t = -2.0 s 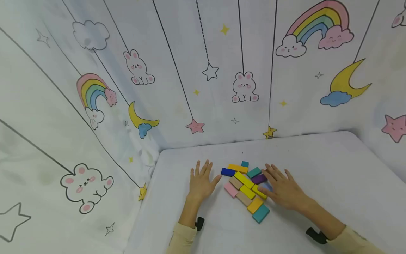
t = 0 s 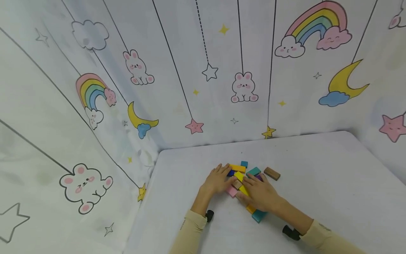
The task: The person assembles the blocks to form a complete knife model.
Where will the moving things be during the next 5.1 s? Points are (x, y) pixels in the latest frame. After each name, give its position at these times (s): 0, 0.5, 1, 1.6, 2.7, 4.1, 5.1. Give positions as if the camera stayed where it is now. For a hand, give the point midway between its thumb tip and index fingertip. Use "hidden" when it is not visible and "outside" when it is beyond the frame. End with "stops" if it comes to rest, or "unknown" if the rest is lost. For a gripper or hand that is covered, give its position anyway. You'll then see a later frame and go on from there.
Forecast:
long orange block: (237, 168) (229, 167) (225, 168) (221, 170) (215, 169) (212, 168) (213, 167)
long yellow block: (241, 178) (241, 178) (241, 177) (240, 174) (235, 170) (229, 166) (229, 166)
dark blue block: (230, 173) (230, 173) (226, 174) (223, 176) stops
left hand: (234, 173) (229, 174) (226, 175) (223, 176) (217, 176) stops
right hand: (242, 189) (241, 189) (240, 189) (239, 187) (231, 181) (224, 177) (221, 187)

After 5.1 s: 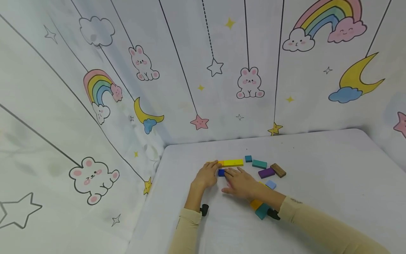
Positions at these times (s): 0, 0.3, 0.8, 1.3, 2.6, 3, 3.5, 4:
dark blue block: (224, 172) (227, 173) (232, 172) (237, 172) (250, 168) (250, 166) (250, 163) (249, 162)
right hand: (225, 183) (227, 183) (231, 185) (236, 184) (249, 180) (250, 178) (248, 175) (247, 173)

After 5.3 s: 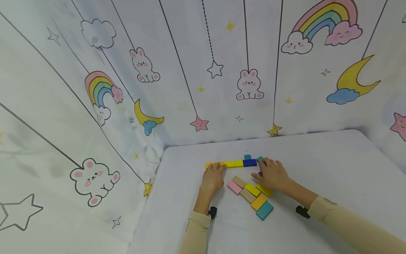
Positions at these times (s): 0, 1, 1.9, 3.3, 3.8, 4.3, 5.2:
purple block: (263, 174) (263, 174) (263, 174) (266, 174) (266, 174) (269, 172) (281, 167)
right hand: (258, 169) (261, 170) (260, 170) (267, 174) (269, 180) (273, 180) (283, 174)

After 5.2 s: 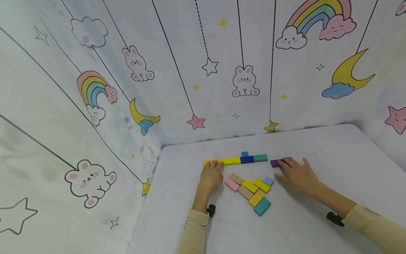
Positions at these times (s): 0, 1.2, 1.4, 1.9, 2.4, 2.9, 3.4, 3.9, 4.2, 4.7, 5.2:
dark brown wooden block: hidden hidden hidden hidden (284, 156) (290, 158) (289, 161) (287, 164) (283, 167) (274, 167) (267, 168)
right hand: (280, 170) (276, 163) (276, 162) (274, 162) (279, 162) (284, 166) (285, 170) (281, 175) (276, 177) (267, 179) (261, 179)

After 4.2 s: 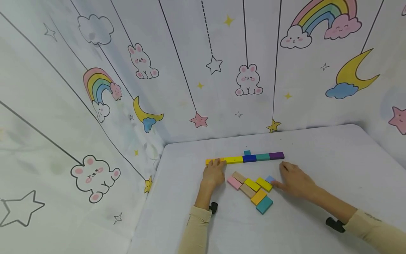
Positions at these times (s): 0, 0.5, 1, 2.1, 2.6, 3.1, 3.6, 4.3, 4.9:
dark brown wooden block: (286, 166) (277, 166) (270, 167) (256, 166) (252, 166) (249, 166) (245, 166) (242, 166) (239, 165)
right hand: (279, 176) (270, 178) (264, 178) (251, 179) (248, 179) (244, 178) (242, 178) unknown

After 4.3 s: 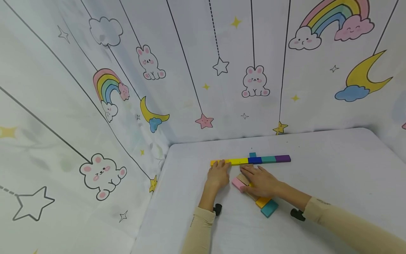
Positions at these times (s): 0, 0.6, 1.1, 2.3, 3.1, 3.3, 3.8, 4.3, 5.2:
light wooden block: (243, 179) (243, 179) (243, 179) (244, 180) (246, 179) (248, 179) (252, 179) (256, 179) (258, 172)

